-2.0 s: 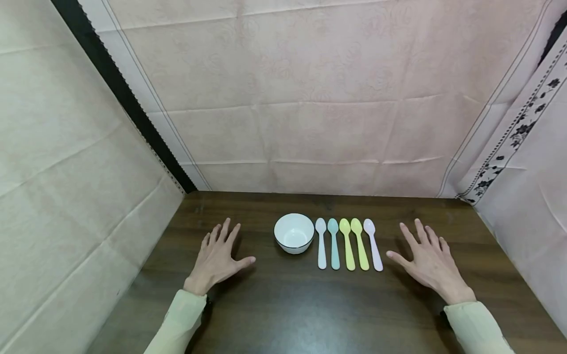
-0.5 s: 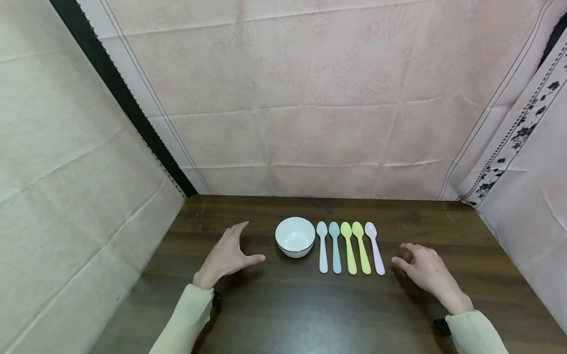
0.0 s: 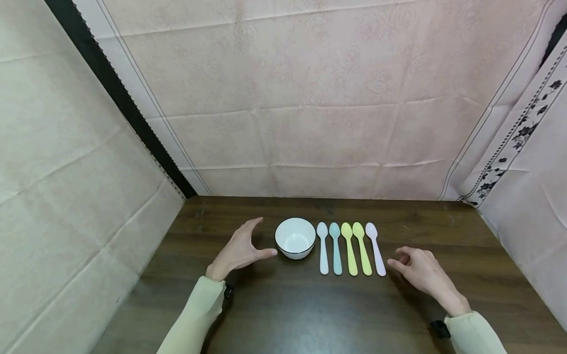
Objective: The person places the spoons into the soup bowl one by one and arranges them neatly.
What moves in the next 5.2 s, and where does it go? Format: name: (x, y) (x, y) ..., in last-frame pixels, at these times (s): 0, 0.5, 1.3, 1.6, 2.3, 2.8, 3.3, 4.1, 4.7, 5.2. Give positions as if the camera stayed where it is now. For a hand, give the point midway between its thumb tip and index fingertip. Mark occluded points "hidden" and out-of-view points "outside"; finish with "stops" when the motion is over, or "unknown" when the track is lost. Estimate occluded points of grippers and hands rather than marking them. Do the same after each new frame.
pale pink plastic spoon: (376, 249) (376, 249) (376, 249) (376, 249) (374, 248) (373, 248) (373, 248) (377, 246) (371, 244) (360, 241)
left hand: (267, 234) (279, 235) (287, 237) stops
right hand: (390, 258) (383, 264) (379, 267) (378, 267) (376, 270) (375, 270) (377, 268) (381, 265) (376, 262) (366, 260)

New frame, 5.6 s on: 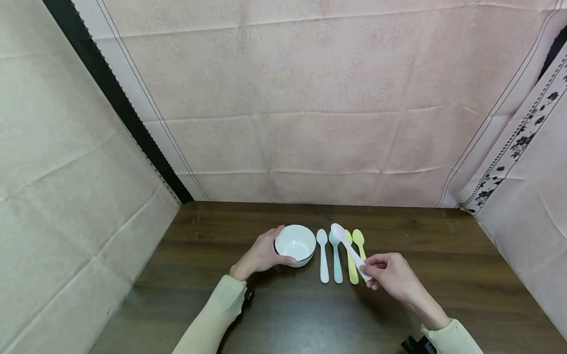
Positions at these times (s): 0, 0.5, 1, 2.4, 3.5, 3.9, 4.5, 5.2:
pale pink plastic spoon: (350, 252) (335, 253) (325, 256) (300, 258) stops
right hand: (357, 269) (343, 270) (331, 270) (306, 266) (302, 264) (312, 263) (328, 266) (344, 269)

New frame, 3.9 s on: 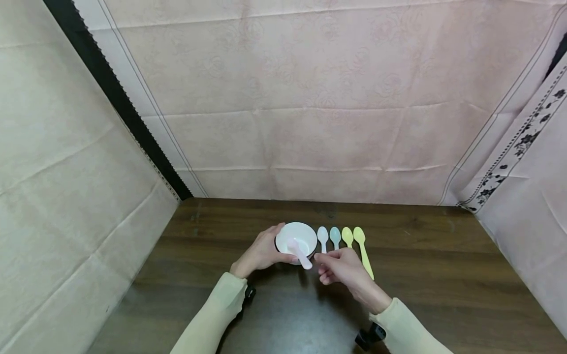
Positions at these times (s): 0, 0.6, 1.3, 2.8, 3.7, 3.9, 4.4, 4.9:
right hand: (313, 262) (329, 265) (346, 268) (368, 272) (366, 272) stops

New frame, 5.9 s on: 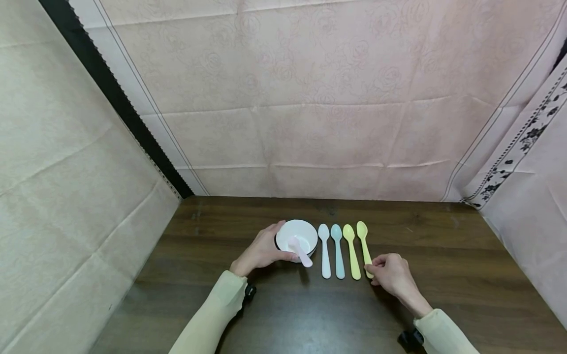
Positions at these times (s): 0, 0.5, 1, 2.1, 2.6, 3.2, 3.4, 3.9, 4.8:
yellow plastic spoon: (365, 249) (365, 246) (358, 245) (342, 243) (333, 244) (326, 246) (323, 246) (317, 248) (307, 249)
right hand: (366, 269) (365, 267) (360, 266) (345, 265) (337, 265) (332, 265) (330, 264) (323, 262) (314, 258)

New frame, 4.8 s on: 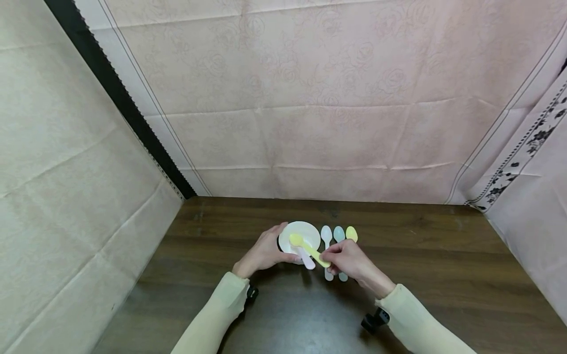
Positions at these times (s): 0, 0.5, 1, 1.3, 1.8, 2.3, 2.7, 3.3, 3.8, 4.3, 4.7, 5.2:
yellow plastic spoon: (353, 238) (353, 238) (353, 238) (353, 238) (353, 238) (353, 238) (353, 238) (353, 238) (353, 238) (353, 238) (353, 238) (358, 254)
right hand: (317, 260) (314, 259) (313, 258) (316, 258) (327, 258) (337, 260) (344, 263) (354, 267) (356, 271) stops

